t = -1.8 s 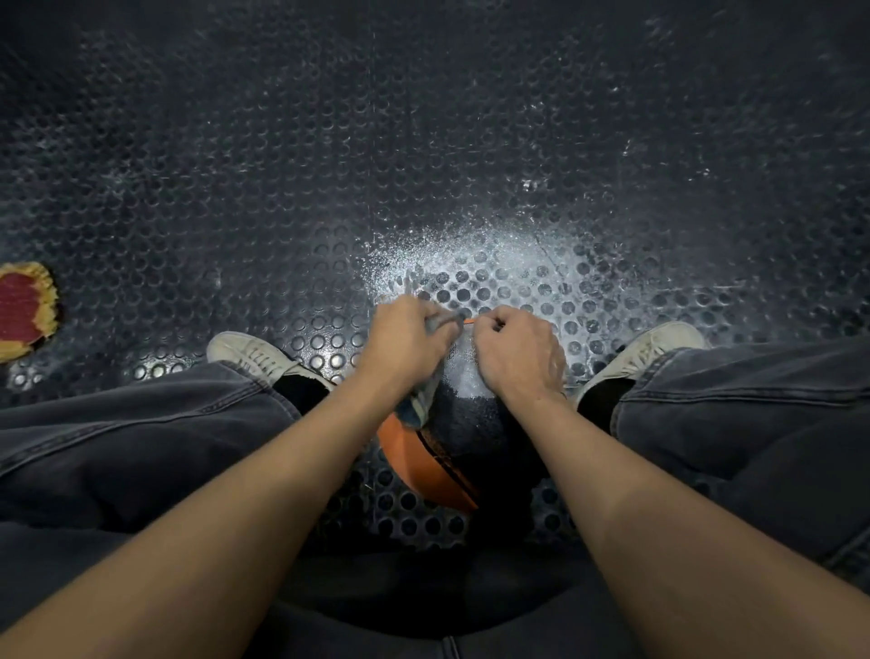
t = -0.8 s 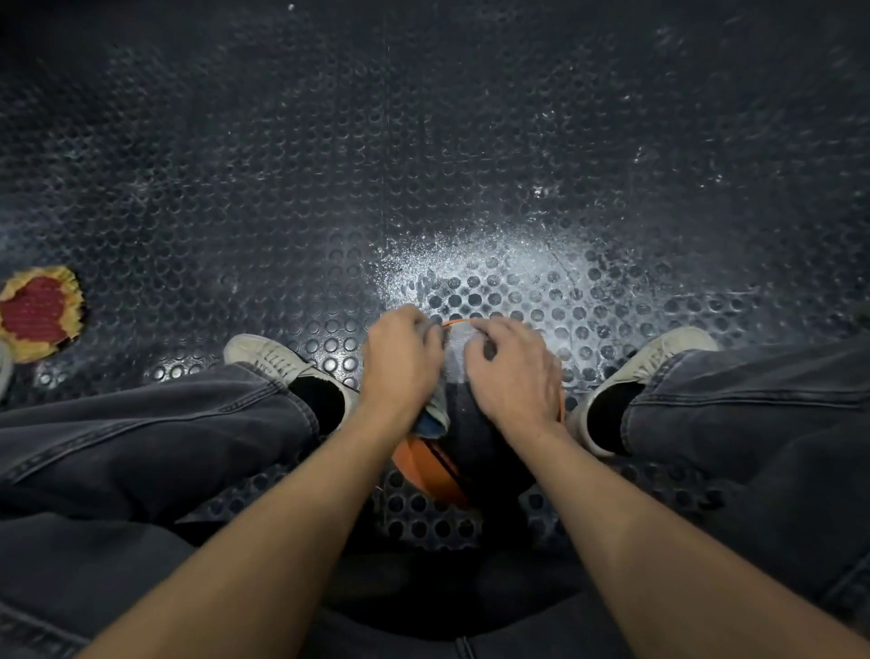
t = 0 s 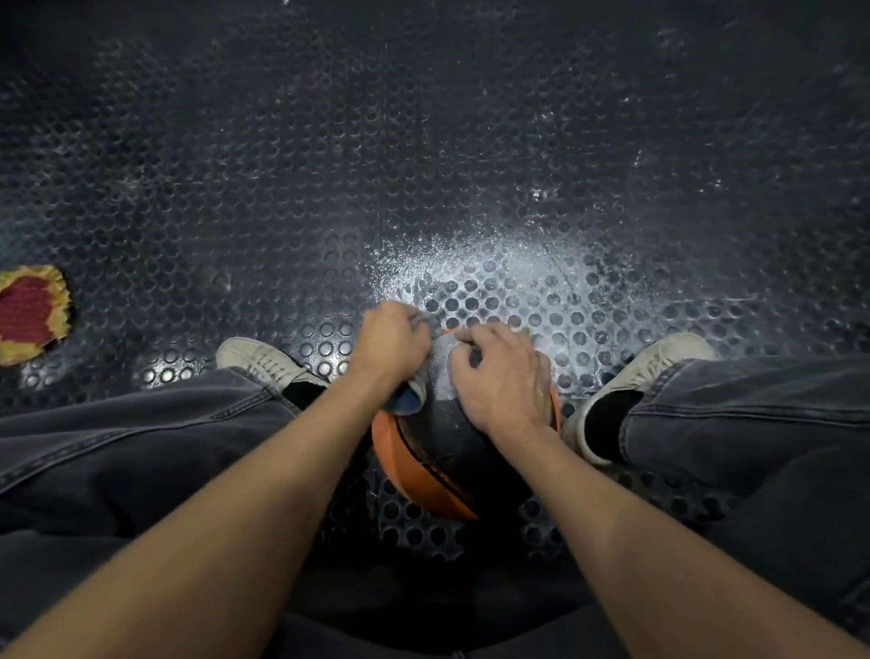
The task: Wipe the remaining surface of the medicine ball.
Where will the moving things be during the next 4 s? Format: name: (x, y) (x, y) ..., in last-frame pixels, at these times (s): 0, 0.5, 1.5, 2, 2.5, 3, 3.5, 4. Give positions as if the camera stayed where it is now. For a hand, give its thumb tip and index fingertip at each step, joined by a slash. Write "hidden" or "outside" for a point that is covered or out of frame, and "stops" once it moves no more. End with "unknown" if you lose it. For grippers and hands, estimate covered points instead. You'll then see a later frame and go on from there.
orange and black medicine ball: (459, 427) (465, 424) (477, 412) (463, 406) (444, 418) stops
blue-grey cleaning cloth: (411, 390) (425, 397) (454, 455) (393, 387) (415, 433) (391, 402) (413, 439) (405, 428)
left hand: (425, 314)/(425, 339) (428, 323)/(430, 345) (456, 378)/(458, 373) (379, 317)/(381, 312) (425, 368)/(424, 365) (393, 319)/(397, 342) (427, 363)/(423, 390) (418, 337)/(418, 370)
right hand: (464, 341)/(456, 329) (476, 335)/(467, 330) (500, 318)/(491, 337) (500, 320)/(496, 335) (466, 322)/(459, 324) (465, 333)/(454, 332) (471, 331)/(459, 340) (461, 335)/(453, 343)

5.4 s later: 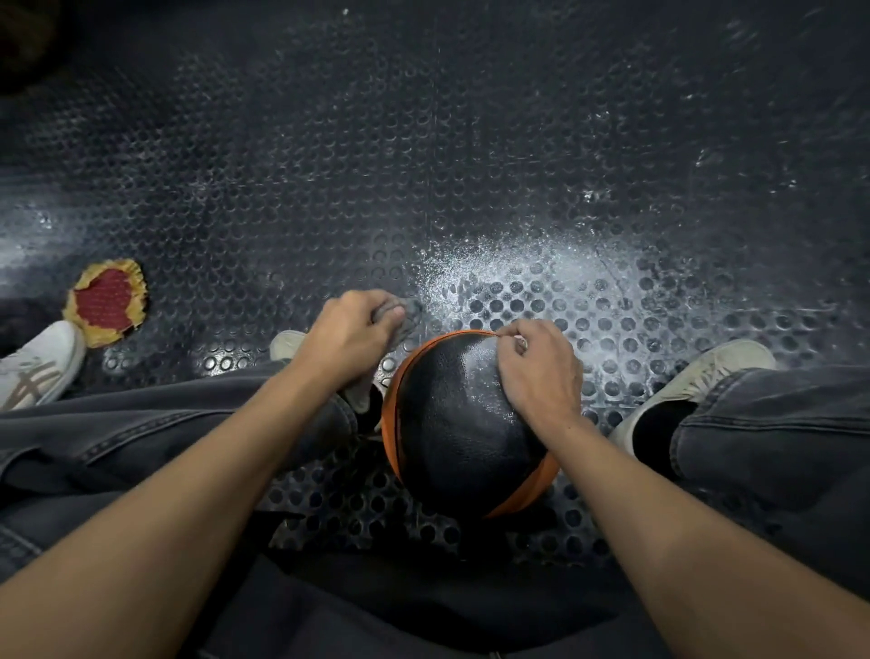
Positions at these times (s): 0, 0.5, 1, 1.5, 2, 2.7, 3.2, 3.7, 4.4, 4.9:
orange and black medicine ball: (473, 423) (490, 415) (476, 408) (466, 395) (467, 393) (472, 403) (463, 395) (528, 393) (533, 389) (520, 389)
blue-grey cleaning cloth: (374, 364) (457, 367) (471, 351) (462, 327) (441, 314) (442, 341) (376, 366) (436, 391) (458, 355) (437, 329)
left hand: (401, 305)/(402, 313) (477, 388)/(488, 360) (468, 384)/(494, 370) (453, 354)/(478, 352) (438, 331)/(469, 335) (435, 378)/(486, 365) (384, 343)/(398, 324) (433, 373)/(447, 343) (512, 372)/(512, 343) (464, 339)/(464, 315)
right hand: (502, 332)/(491, 341) (502, 328)/(478, 317) (516, 325)/(499, 321) (506, 309)/(486, 312) (505, 310)/(484, 312) (517, 314)/(494, 315) (520, 314)/(517, 346) (561, 293)/(560, 321) (573, 308)/(578, 313) (575, 315)/(578, 318)

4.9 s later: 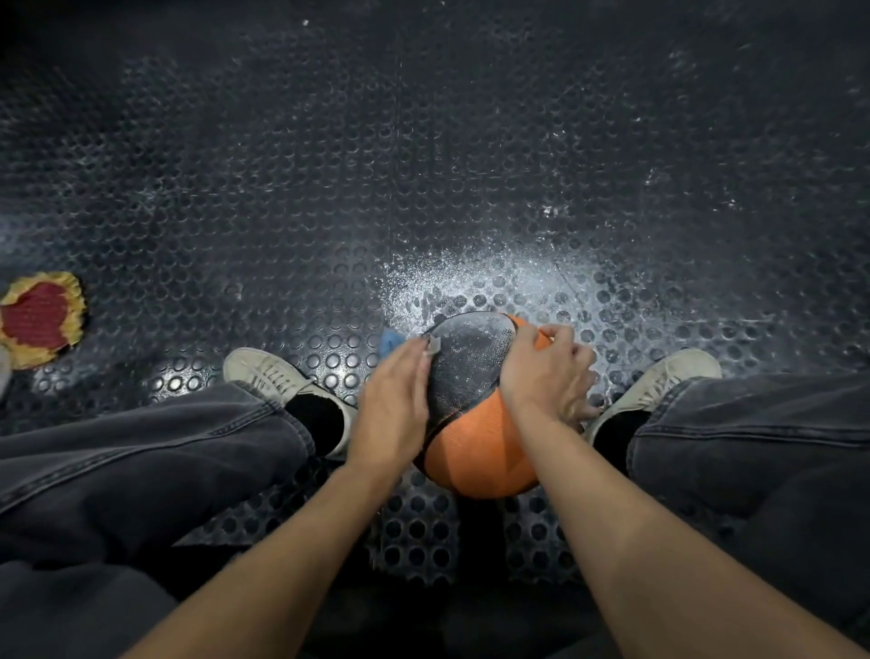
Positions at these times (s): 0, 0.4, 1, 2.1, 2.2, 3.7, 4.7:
blue-grey cleaning cloth: (397, 347) (421, 373) (412, 360) (348, 364) (366, 326) (483, 390) (495, 372)
left hand: (424, 357)/(425, 332) (459, 405)/(468, 374) (445, 383)/(449, 356) (356, 312)/(341, 309) (376, 319)/(359, 317) (487, 390)/(495, 380) (501, 369)/(509, 362)
right hand: (535, 330)/(538, 332) (536, 329)/(537, 324) (508, 332)/(508, 313) (509, 333)/(510, 315) (509, 331)/(510, 314) (525, 308)/(502, 302) (528, 316)/(505, 320)

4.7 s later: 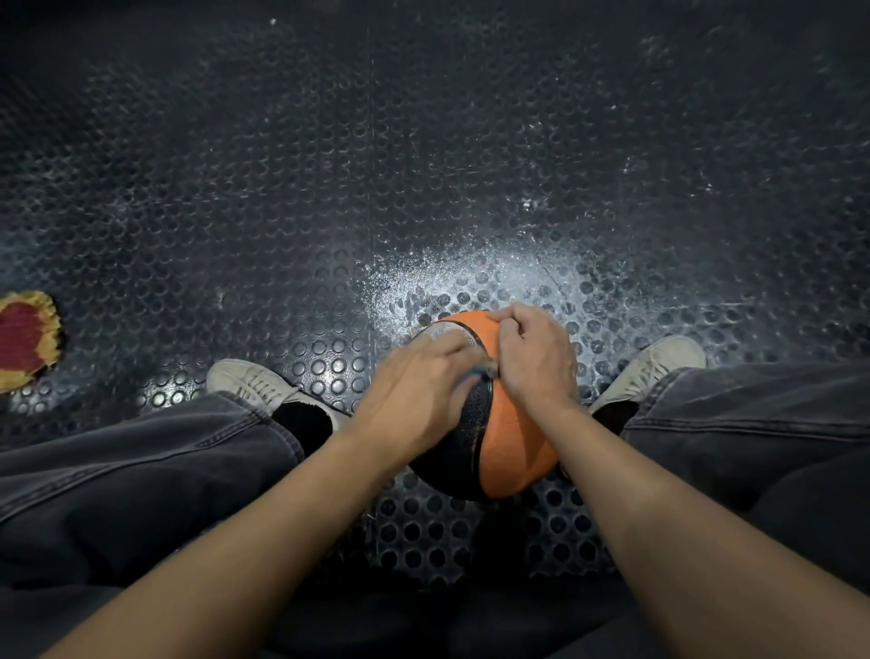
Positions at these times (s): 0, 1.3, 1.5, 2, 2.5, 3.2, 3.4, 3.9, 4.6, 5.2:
orange and black medicine ball: (484, 405) (472, 421) (466, 427) (477, 438) (469, 444) (490, 446) (487, 445) (493, 444) (485, 451) (480, 450)
blue-grey cleaning cloth: (476, 372) (430, 408) (395, 370) (422, 413) (390, 393) (422, 417) (381, 393) (395, 445) (419, 480) (416, 435)
left hand: (482, 369)/(490, 361) (445, 401)/(452, 383) (404, 359)/(414, 356) (432, 410)/(447, 403) (402, 387)/(414, 385) (438, 409)/(453, 404) (403, 379)/(406, 361) (414, 382)/(407, 363) (440, 412)/(442, 401) (436, 371)/(436, 379)
right hand: (508, 313)/(486, 318) (507, 327)/(498, 355) (499, 343)/(491, 350) (494, 334)/(490, 374) (484, 348)/(474, 376) (519, 354)/(507, 373) (522, 352)/(510, 366) (518, 351)/(509, 365) (512, 350)/(500, 375) (508, 344)/(500, 376)

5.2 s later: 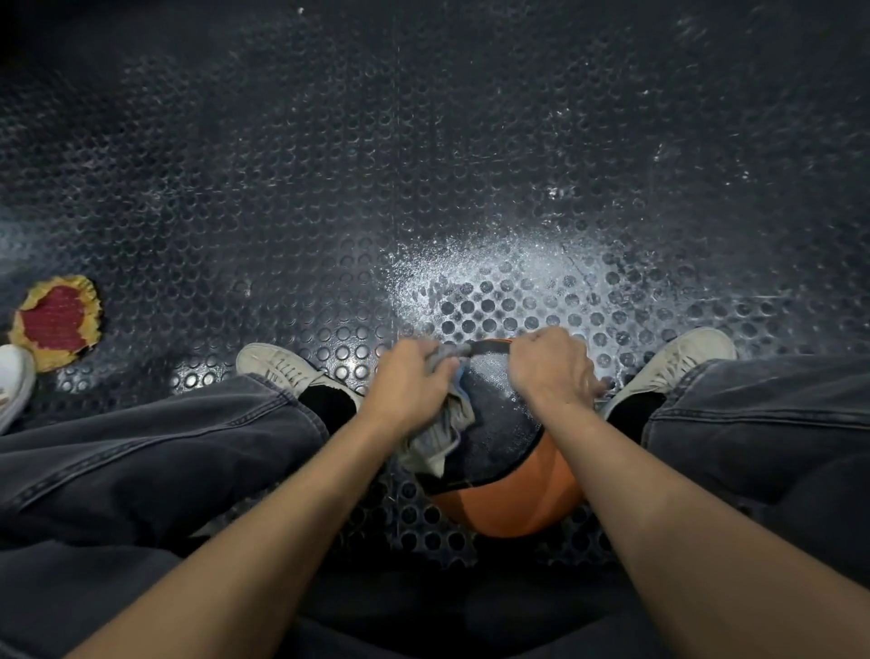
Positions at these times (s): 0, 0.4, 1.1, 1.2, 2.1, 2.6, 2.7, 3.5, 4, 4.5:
orange and black medicine ball: (503, 436) (510, 438) (513, 445) (520, 446) (524, 437) (520, 433) (517, 437) (512, 443) (522, 445) (517, 453)
blue-grey cleaning cloth: (440, 419) (454, 446) (453, 427) (465, 447) (446, 406) (474, 386) (431, 428) (435, 418) (482, 398) (456, 371)
left hand: (461, 356)/(460, 364) (474, 382)/(477, 390) (455, 369)/(464, 382) (460, 388)/(467, 394) (459, 367)/(461, 365) (471, 375)/(475, 384) (444, 353)/(450, 355) (462, 341)/(466, 346) (492, 388)/(499, 389) (461, 361)/(470, 364)
right hand: (533, 332)/(524, 363) (534, 331)/(525, 361) (529, 338)/(523, 368) (528, 335)/(523, 366) (520, 329)/(507, 343) (521, 326)/(513, 344) (507, 330)/(498, 352) (507, 334)/(505, 359) (526, 331)/(526, 362) (506, 342)/(506, 369)

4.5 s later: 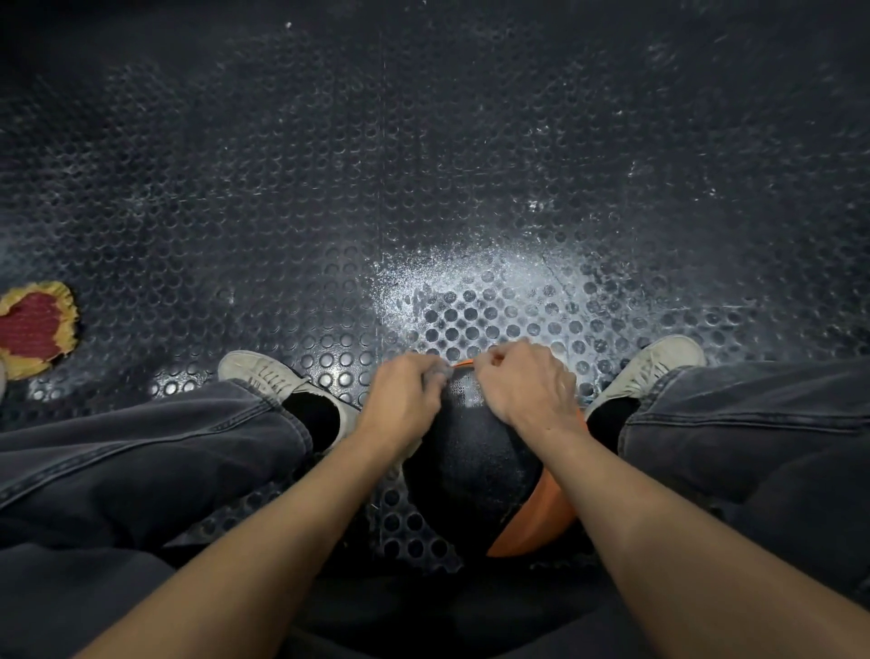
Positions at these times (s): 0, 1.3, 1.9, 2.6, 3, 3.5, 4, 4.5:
orange and black medicine ball: (498, 457) (506, 447) (498, 411) (491, 403) (487, 398) (484, 394) (490, 395) (491, 389)
blue-grey cleaning cloth: (438, 376) (412, 435) (467, 353) (453, 329) (478, 347) (467, 328) (492, 361) (495, 357)
left hand: (443, 367)/(452, 369) (418, 378)/(433, 376) (475, 350)/(484, 338) (467, 328)/(471, 327) (479, 357)/(484, 356) (467, 324)/(471, 320) (479, 364)/(490, 363) (478, 372)/(494, 361)
right hand: (487, 348)/(487, 375) (524, 341)/(521, 373) (515, 318)/(514, 312) (505, 306)/(497, 313) (500, 320)/(488, 306) (513, 312)/(491, 301) (522, 316)/(493, 301) (532, 311)/(501, 297)

